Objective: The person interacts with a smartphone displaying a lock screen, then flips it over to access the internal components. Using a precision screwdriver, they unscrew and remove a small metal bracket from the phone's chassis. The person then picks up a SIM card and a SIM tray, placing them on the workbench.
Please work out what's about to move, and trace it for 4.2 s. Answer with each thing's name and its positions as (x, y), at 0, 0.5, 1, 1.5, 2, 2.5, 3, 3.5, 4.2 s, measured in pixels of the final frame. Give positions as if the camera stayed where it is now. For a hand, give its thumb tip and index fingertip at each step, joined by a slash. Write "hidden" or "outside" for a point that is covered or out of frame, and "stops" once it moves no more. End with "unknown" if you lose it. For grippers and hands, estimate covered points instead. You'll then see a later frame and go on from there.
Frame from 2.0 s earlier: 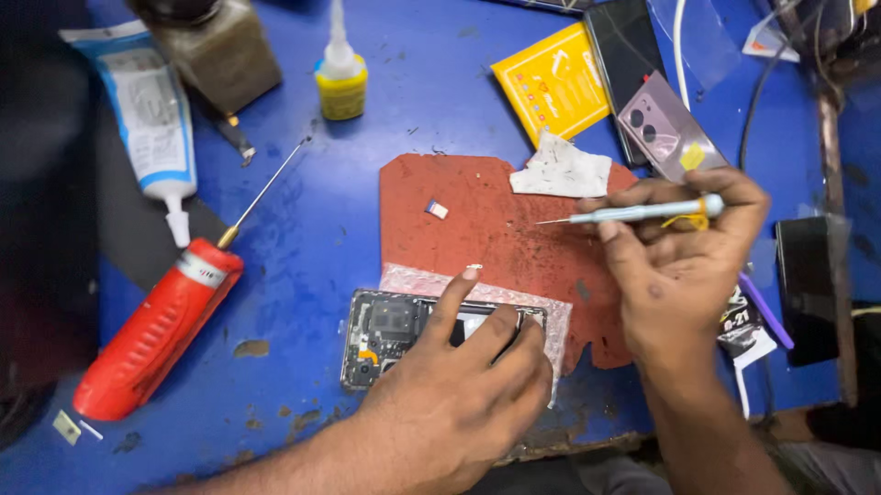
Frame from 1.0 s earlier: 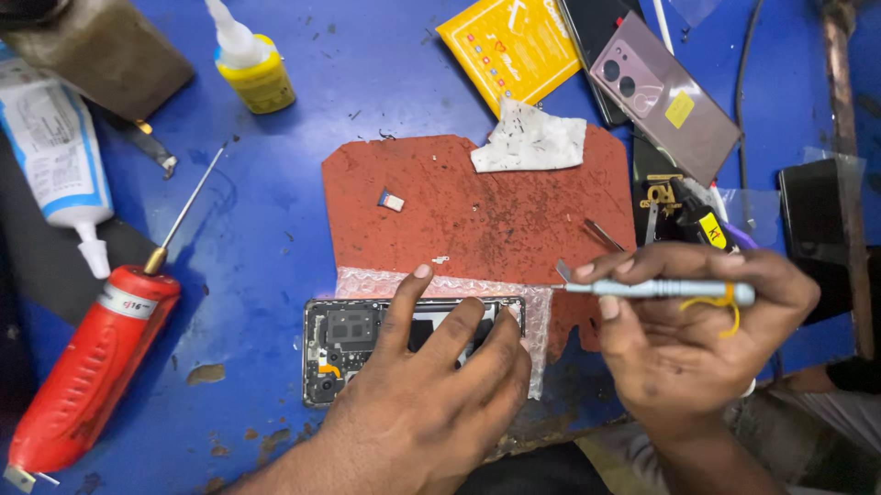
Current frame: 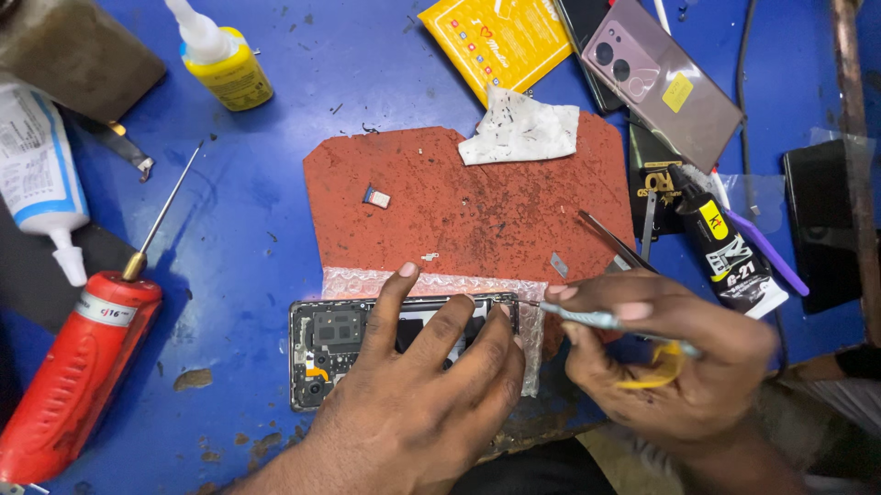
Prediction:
light blue precision screwdriver: (608, 322) (585, 317) (577, 303) (566, 313) (631, 275) (440, 247) (574, 332) (562, 370) (670, 356)
left hand: (487, 406)/(507, 349) (475, 418)/(504, 351) (473, 420)/(504, 352) (469, 427)/(503, 357) (467, 416)/(487, 362) (445, 419)/(468, 371) (446, 419)/(465, 377) (455, 405)/(471, 364) (450, 406)/(470, 369)
right hand: (570, 317)/(643, 291) (534, 325)/(572, 292) (545, 330)/(585, 294) (535, 335)/(579, 286) (576, 295)/(628, 226) (460, 251)/(431, 220) (537, 332)/(544, 323) (528, 353)/(523, 331) (651, 354)/(700, 337)

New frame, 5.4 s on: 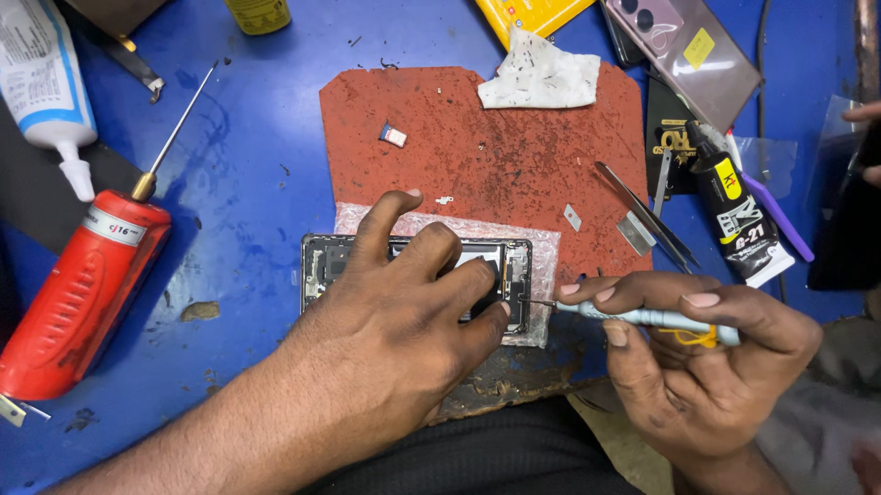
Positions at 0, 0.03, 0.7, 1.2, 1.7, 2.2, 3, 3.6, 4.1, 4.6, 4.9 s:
light blue precision screwdriver: (644, 318) (644, 318) (588, 322) (586, 346) (595, 316) (600, 331) (488, 180) (602, 242) (550, 296) stops
left hand: (466, 356)/(491, 319) (466, 356)/(491, 319) (463, 356)/(499, 317) (471, 352)/(502, 316) (479, 349)/(507, 308) (472, 351)/(503, 309) (443, 374)/(468, 336) (446, 345)/(478, 299) (449, 345)/(470, 307) (446, 345)/(451, 323) (447, 344)/(456, 312)
right hand: (617, 319)/(700, 297) (616, 320)/(698, 297) (561, 337)/(615, 319) (567, 352)/(588, 345) (555, 335)/(598, 325) (565, 347)/(582, 314) (501, 189)/(481, 158) (573, 258)/(581, 241) (526, 301)/(529, 267) (527, 314)/(517, 265) (528, 305)/(518, 269)

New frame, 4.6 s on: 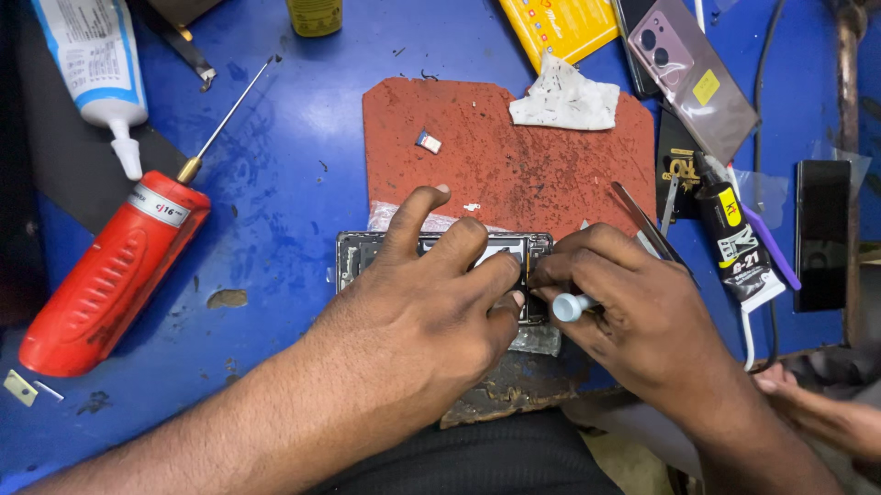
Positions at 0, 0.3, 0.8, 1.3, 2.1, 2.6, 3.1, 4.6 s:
light blue precision screwdriver: (569, 305) (573, 306) (699, 247) (655, 290) (644, 305) (682, 294) (673, 307) (628, 303)
left hand: (478, 341)/(481, 321) (480, 340)/(488, 311) (480, 342)/(497, 308) (482, 342)/(508, 302) (482, 342)/(510, 300) (503, 340)/(521, 305) (526, 334)/(523, 310) (489, 322)/(498, 296)
right hand: (549, 318)/(544, 270) (552, 309)/(545, 274) (666, 278)/(670, 243) (636, 295)/(715, 264) (618, 305)/(689, 281) (667, 284)/(745, 262) (666, 295)/(753, 286) (608, 306)/(665, 287)

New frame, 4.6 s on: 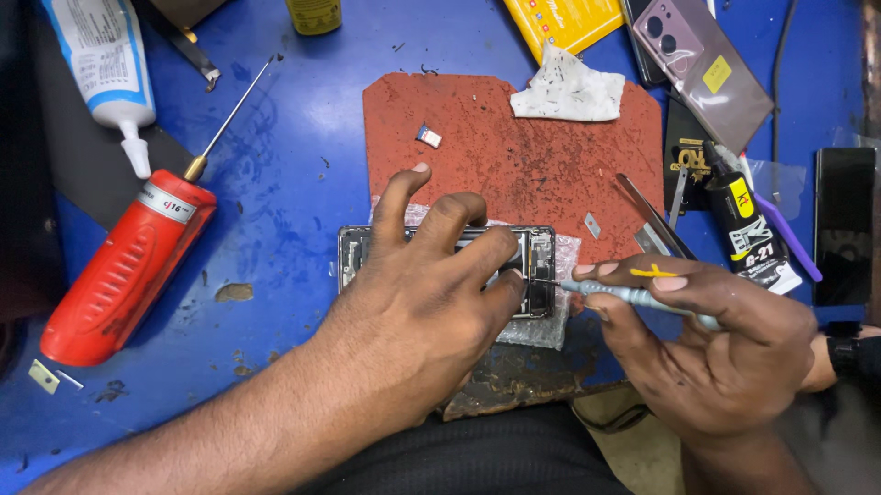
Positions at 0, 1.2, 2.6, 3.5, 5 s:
light blue precision screwdriver: (630, 296) (601, 310) (624, 123) (647, 216) (672, 266)
left hand: (490, 315)/(499, 289) (483, 318)/(499, 294) (468, 228)/(481, 198) (507, 245)/(493, 229) (486, 311)/(498, 297)
right hand: (610, 299)/(667, 279) (586, 318)/(622, 285) (594, 135)/(674, 82) (615, 231)/(722, 196) (631, 275)/(747, 240)

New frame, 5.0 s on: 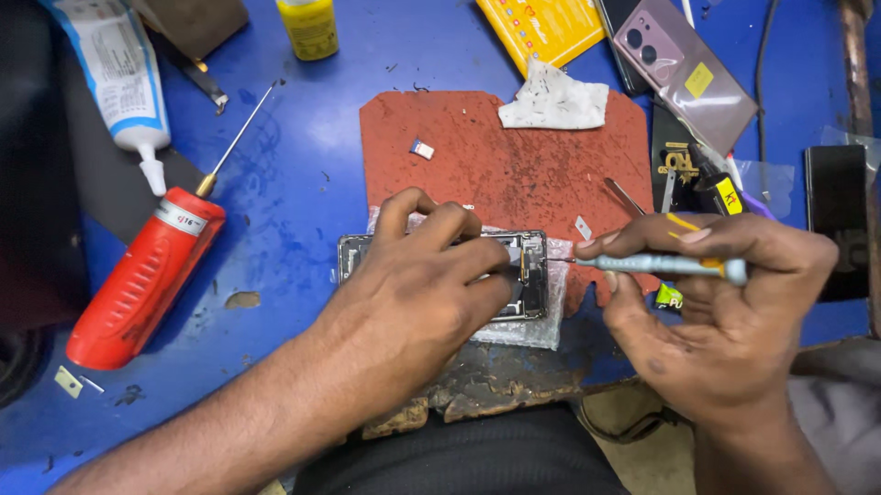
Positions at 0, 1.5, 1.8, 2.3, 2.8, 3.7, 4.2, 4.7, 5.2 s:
light blue precision screwdriver: (650, 264) (605, 236) (590, 234) (588, 249) (660, 237) (631, 295) (679, 288) (635, 345) (620, 346)
left hand: (478, 314)/(489, 301) (468, 310)/(481, 302) (465, 309)/(478, 297) (466, 310)/(485, 299) (485, 298)/(495, 286) (498, 295)/(492, 269) (486, 281)/(493, 256) (476, 316)/(490, 304) (474, 316)/(492, 301)
right hand: (614, 275)/(714, 236) (553, 245)/(594, 199) (557, 244)/(602, 200) (557, 265)/(591, 222) (621, 245)/(700, 192) (591, 305)/(691, 278) (634, 288)/(736, 265) (601, 345)/(660, 335) (583, 353)/(643, 322)

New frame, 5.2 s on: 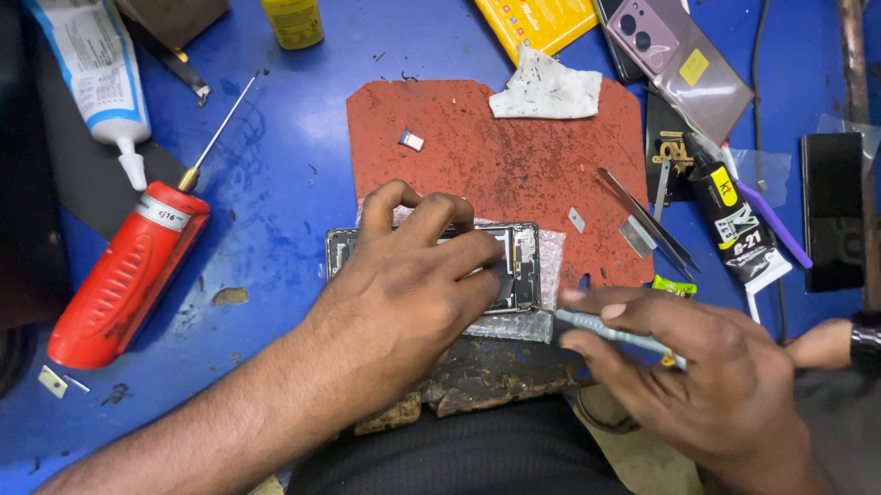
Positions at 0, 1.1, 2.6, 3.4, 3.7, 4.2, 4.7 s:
light blue precision screwdriver: (614, 334) (606, 325) (662, 331) (639, 321) (665, 297) (625, 278) (624, 274)
opened smartphone with exposed internals: (432, 271) (434, 271) (450, 280) (444, 277) (439, 279) stops
left hand: (467, 305)/(485, 290) (459, 305)/(485, 294) (516, 323)/(499, 289) (512, 318)/(504, 289) (502, 319)/(510, 262) (487, 316)/(496, 287) (474, 318)/(494, 287)
right hand: (577, 341)/(638, 309) (570, 334)/(623, 308) (612, 328)/(736, 318) (594, 319)/(701, 299) (618, 300)/(736, 279) (591, 286)/(660, 265) (590, 281)/(663, 261)

